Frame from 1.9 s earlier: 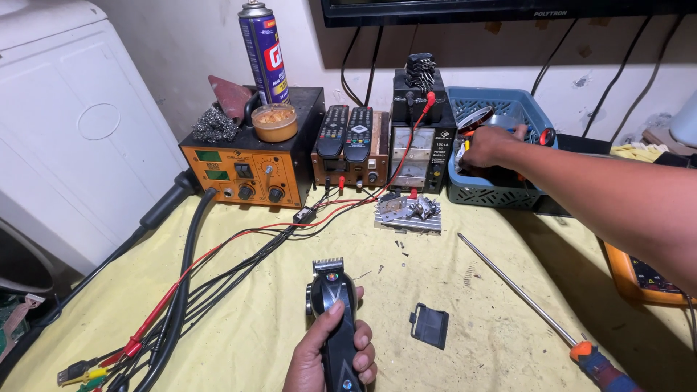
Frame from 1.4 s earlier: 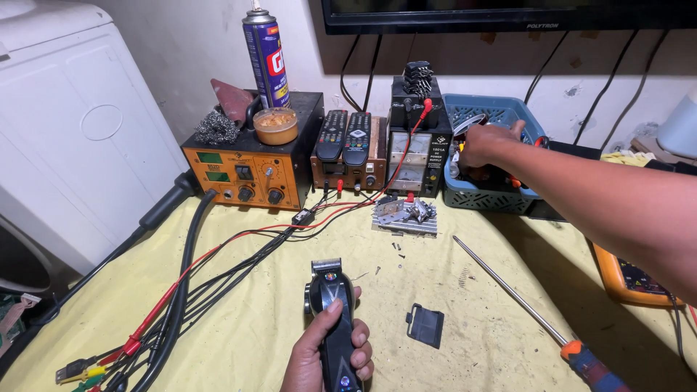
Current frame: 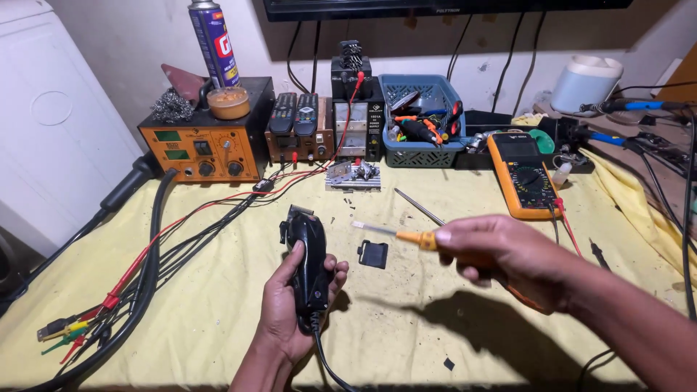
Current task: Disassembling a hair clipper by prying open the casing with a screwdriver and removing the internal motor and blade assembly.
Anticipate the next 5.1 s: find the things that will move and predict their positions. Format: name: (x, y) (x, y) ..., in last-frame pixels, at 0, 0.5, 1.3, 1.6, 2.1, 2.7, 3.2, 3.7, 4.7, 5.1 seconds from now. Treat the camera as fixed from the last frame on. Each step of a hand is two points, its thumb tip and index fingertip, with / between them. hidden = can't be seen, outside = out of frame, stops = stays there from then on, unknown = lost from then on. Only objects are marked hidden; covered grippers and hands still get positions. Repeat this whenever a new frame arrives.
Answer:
black hair clipper: (308, 265) (310, 268) (320, 267) (318, 265) (322, 266) (317, 263) (321, 260) (329, 266) stops
small yellow screwdriver: (425, 240) (407, 307) (403, 316) (404, 319) (388, 318) (382, 309) (379, 302) (377, 309) (406, 302) (408, 305)
left hand: (300, 243)/(322, 254) (298, 236)/(325, 261) (316, 243)/(334, 254) (317, 243)/(333, 257) (323, 244)/(331, 258) (317, 243)/(326, 252) (319, 236)/(327, 248) (326, 240)/(336, 262) stops
right hand: (438, 243)/(432, 255) (416, 302)/(413, 320) (405, 304)/(427, 328) (411, 305)/(410, 323) (390, 315)/(370, 327) (386, 308)/(363, 312) (400, 313)/(373, 300) (420, 311)/(377, 303) (426, 313)/(396, 305) (430, 312)/(399, 307)

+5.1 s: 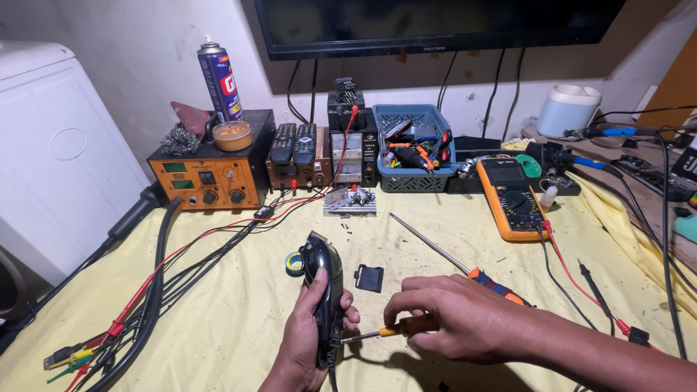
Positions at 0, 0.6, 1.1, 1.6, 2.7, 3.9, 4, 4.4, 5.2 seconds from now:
black hair clipper: (326, 293) (325, 294) (326, 292) (325, 294) (314, 296) (325, 295) (327, 293) (333, 296) (348, 301)
small yellow screwdriver: (401, 328) (396, 338) (401, 337) (398, 341) (443, 298) (426, 307) stops
left hand: (321, 267)/(329, 289) (319, 268)/(328, 284) (320, 267)/(328, 286) (320, 268)/(326, 285) (307, 268)/(331, 284) (305, 267)/(351, 288) (309, 267)/(352, 284) (319, 270)/(348, 275) (345, 283)/(362, 278)
right hand: (421, 334)/(393, 330) (409, 327)/(406, 335) (421, 338)/(393, 334) (402, 330)/(412, 338) (443, 303)/(435, 297) (387, 268)/(388, 274) (409, 251)/(411, 258) (386, 262)/(384, 269) (347, 297)/(368, 303)

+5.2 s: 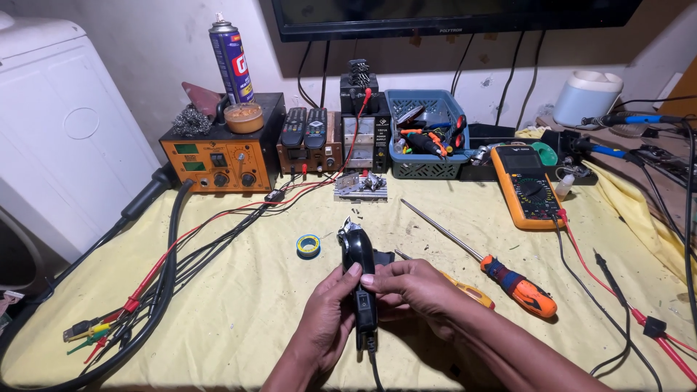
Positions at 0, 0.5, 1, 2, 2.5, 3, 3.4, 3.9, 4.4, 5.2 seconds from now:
black hair clipper: (360, 283) (362, 285) (351, 276) (356, 280) (375, 273) (378, 282) (367, 285) (365, 295) (359, 296) (343, 291)
left hand: (358, 265)/(375, 260) (359, 264)/(379, 264) (342, 258)/(359, 248) (354, 263)/(363, 263) (378, 262)/(350, 234) (392, 261)/(368, 247) (382, 276)/(352, 253) (384, 286)/(359, 262) (381, 284)/(359, 260) (378, 267)/(367, 256)
right hand: (360, 279)/(380, 285) (361, 279)/(382, 283) (358, 289)/(364, 296) (359, 317)/(353, 306) (401, 296)/(378, 286) (403, 298)/(383, 300) (454, 273)/(446, 272) (454, 295)/(449, 277) stops

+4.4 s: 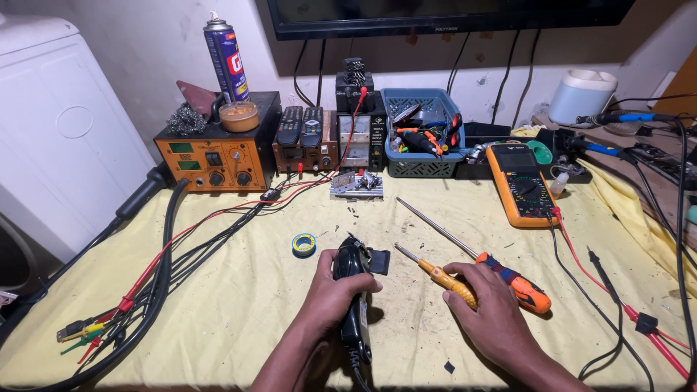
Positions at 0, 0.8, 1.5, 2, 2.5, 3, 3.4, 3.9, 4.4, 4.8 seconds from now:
black hair clipper: (355, 296) (339, 292) (319, 297) (315, 294) (313, 282) (314, 263) (314, 264) (317, 265) stops
long orange and blue screwdriver: (476, 256) (476, 256) (476, 256) (479, 256) (491, 237) (473, 288) (471, 292) (470, 295) (472, 298) (468, 277)
left hand: (377, 285)/(355, 261) (374, 267)/(363, 256) (356, 281)/(353, 263) (351, 278)/(344, 263) (348, 280)/(341, 256) (330, 277)/(320, 248) (331, 280)/(320, 260) (338, 283)/(321, 256) (336, 283)/(319, 266) (337, 282)/(318, 267)
right hand: (449, 294)/(445, 275) (449, 295)/(444, 275) (449, 295)/(446, 274) (479, 263)/(475, 248) (517, 255)/(499, 248) (499, 292)/(482, 303) (495, 294)/(478, 307) (503, 288)/(483, 324) (494, 298)/(490, 334) (495, 302)/(484, 273)

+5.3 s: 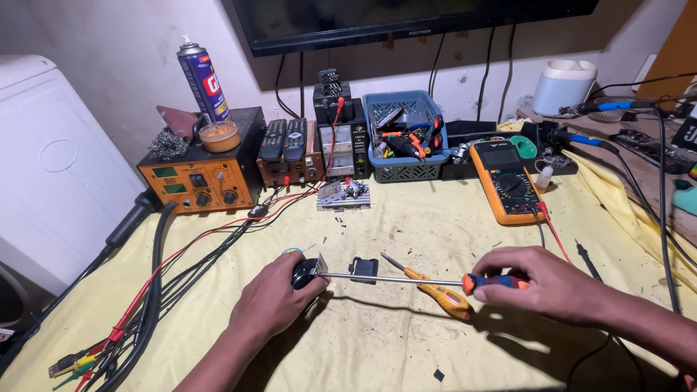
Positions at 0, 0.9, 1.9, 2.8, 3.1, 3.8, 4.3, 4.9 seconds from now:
long orange and blue screwdriver: (451, 283) (452, 272) (447, 267) (448, 269) (447, 268) (445, 268) (502, 235) (482, 265)
right hand: (478, 290)/(472, 288) (492, 282)/(477, 269) (505, 245)/(498, 252) (512, 243)/(507, 265) (514, 246)/(509, 258) (519, 273)/(512, 255) (560, 259)/(556, 251) (511, 303)/(513, 276)

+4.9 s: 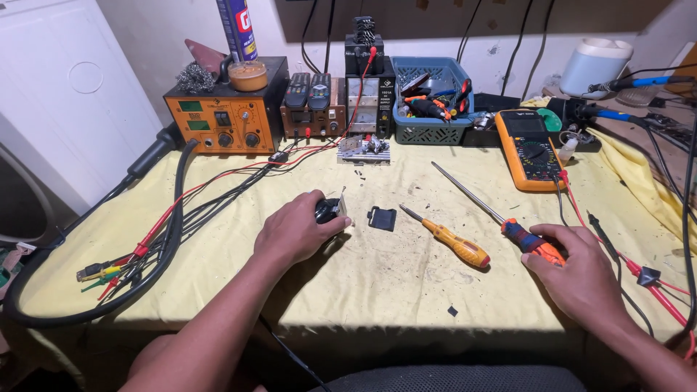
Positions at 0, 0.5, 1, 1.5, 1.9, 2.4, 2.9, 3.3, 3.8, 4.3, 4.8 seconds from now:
long orange and blue screwdriver: (501, 221) (493, 224) (493, 224) (493, 224) (499, 227) (511, 192) (480, 223) (476, 226) (474, 221) (471, 224) (472, 227)
left hand: (351, 218)/(323, 215) (347, 225)/(324, 214) (345, 223)/(323, 215) (342, 216)/(321, 216) (346, 210)/(325, 202) (346, 210)/(333, 199) (346, 212)/(336, 202) stops
right hand: (527, 257)/(532, 233) (383, 216)/(374, 213) (369, 200)/(368, 199) (463, 198)/(460, 190) (520, 254)/(517, 239) (573, 197)/(569, 186) (543, 201)/(548, 208) (535, 205)/(542, 214) (531, 199)/(536, 203) (529, 200)/(530, 216) (531, 211)/(529, 230)

